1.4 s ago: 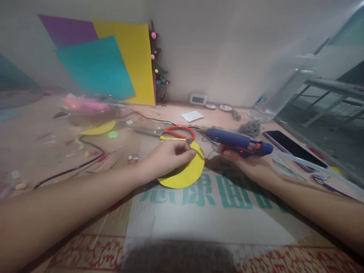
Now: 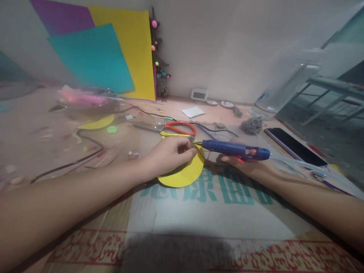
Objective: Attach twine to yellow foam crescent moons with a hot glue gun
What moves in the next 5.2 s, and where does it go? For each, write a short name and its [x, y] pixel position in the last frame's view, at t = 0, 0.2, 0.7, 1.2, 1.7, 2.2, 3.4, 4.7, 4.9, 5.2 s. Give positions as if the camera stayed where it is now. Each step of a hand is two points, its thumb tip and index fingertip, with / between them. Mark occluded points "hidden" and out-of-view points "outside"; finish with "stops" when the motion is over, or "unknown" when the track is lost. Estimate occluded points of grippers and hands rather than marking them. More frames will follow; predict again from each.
blue hot glue gun: [234, 150] [235, 150] [235, 150] [235, 148] [236, 147] [254, 127] [209, 104] stops
piece of twine: [200, 154] [200, 154] [201, 154] [200, 153] [200, 153] [202, 155] [203, 155] [200, 144] stops
right hand: [217, 156]/[222, 155] [217, 156]/[222, 155] [217, 156]/[222, 155] [218, 153]/[224, 154] [219, 151]/[228, 152] [242, 131]/[233, 144] [207, 109]/[210, 110] [204, 144]/[198, 142] [203, 143]/[204, 146] [204, 139]/[207, 145]

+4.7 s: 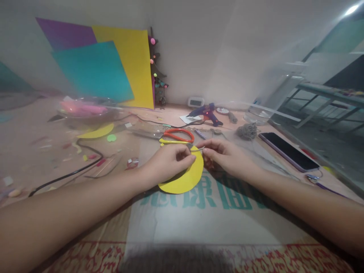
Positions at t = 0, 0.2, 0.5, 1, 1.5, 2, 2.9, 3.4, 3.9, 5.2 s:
left hand: [195, 157]/[186, 166] [195, 159]/[187, 167] [197, 163]/[188, 170] [198, 165]/[188, 172] [198, 164]/[191, 172] [198, 164]/[190, 172] [198, 163]/[189, 172] [198, 161]/[192, 168] [197, 161]/[191, 169] [197, 157]/[190, 165]
right hand: [201, 151]/[196, 149] [200, 149]/[201, 152] [201, 146]/[204, 151] [199, 147]/[200, 151] [207, 147]/[199, 135] [202, 148]/[194, 146] [198, 153]/[201, 160] [199, 151]/[202, 158] [201, 147]/[201, 154] [199, 151]/[201, 159]

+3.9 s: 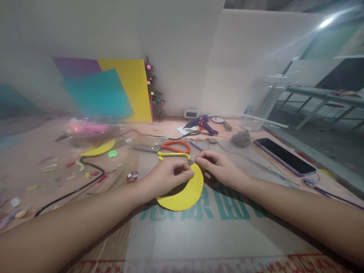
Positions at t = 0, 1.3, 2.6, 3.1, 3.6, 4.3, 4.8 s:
yellow foam crescent moon: [192, 192] [191, 186] [196, 196] [196, 194] [197, 189] [197, 191] [199, 192]
left hand: [193, 172]/[188, 180] [192, 168]/[187, 176] [191, 163]/[190, 167] [191, 161]/[189, 164] [188, 157]/[190, 155] [188, 159]/[190, 156] [188, 159]/[187, 160]

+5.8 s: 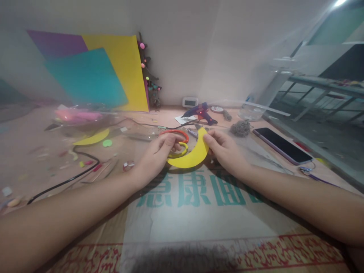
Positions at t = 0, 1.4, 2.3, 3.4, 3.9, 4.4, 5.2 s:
yellow foam crescent moon: [196, 155] [193, 171] [198, 145] [190, 159] [191, 155] [190, 157] [196, 148]
left hand: [177, 135]/[185, 141] [191, 160]/[191, 164] [186, 145]/[186, 148] [188, 150]/[184, 160] [188, 148]/[186, 151] [187, 149]/[183, 155] [184, 143]/[182, 149]
right hand: [203, 134]/[204, 143] [194, 149]/[197, 153] [202, 143]/[208, 147] [195, 145]/[201, 155] [198, 143]/[204, 155] [199, 141]/[203, 154] [202, 136]/[205, 144]

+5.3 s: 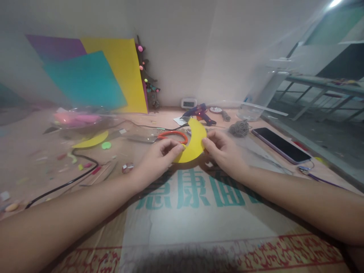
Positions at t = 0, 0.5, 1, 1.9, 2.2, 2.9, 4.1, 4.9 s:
blue hot glue gun: [198, 111] [198, 111] [198, 111] [198, 111] [198, 111] [209, 105] [219, 148] [218, 149]
yellow foam crescent moon: [196, 145] [190, 146] [187, 154] [195, 167] [195, 166] [196, 168] [192, 166] [193, 168]
piece of twine: hidden [190, 154] [190, 157] [191, 164] [191, 163] [189, 165] stops
left hand: [184, 146]/[183, 152] [190, 154]/[192, 153] [183, 148]/[184, 155] [184, 146]/[184, 153] [185, 146]/[185, 150] [183, 148]/[180, 152] stops
right hand: [202, 138]/[205, 144] [198, 159]/[199, 165] [191, 164]/[194, 163] [212, 126]/[209, 123] [206, 123]/[205, 113] [204, 115]/[209, 125] [208, 153]/[213, 152] [206, 154]/[212, 154]

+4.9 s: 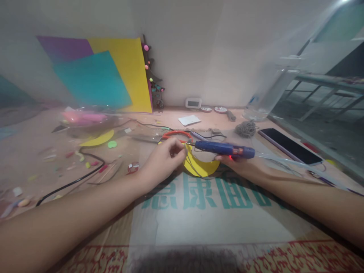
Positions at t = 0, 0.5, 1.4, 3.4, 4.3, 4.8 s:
blue hot glue gun: [225, 149] [225, 150] [225, 149] [202, 111] stops
yellow foam crescent moon: [199, 168] [200, 168] [199, 166] [200, 166] [195, 157] [191, 153]
piece of twine: [193, 165] [193, 165] [193, 164] [192, 164] [193, 160] [193, 151]
left hand: [188, 150]/[184, 154] [189, 150]/[184, 154] [187, 149]/[183, 153] [189, 148]/[185, 152] [184, 144]/[180, 149] [184, 142]/[180, 146]
right hand: [213, 154]/[219, 154] [213, 155]/[219, 155] [213, 153]/[220, 154] [200, 115]/[204, 118] [204, 133]/[209, 135] [204, 175]/[196, 166]

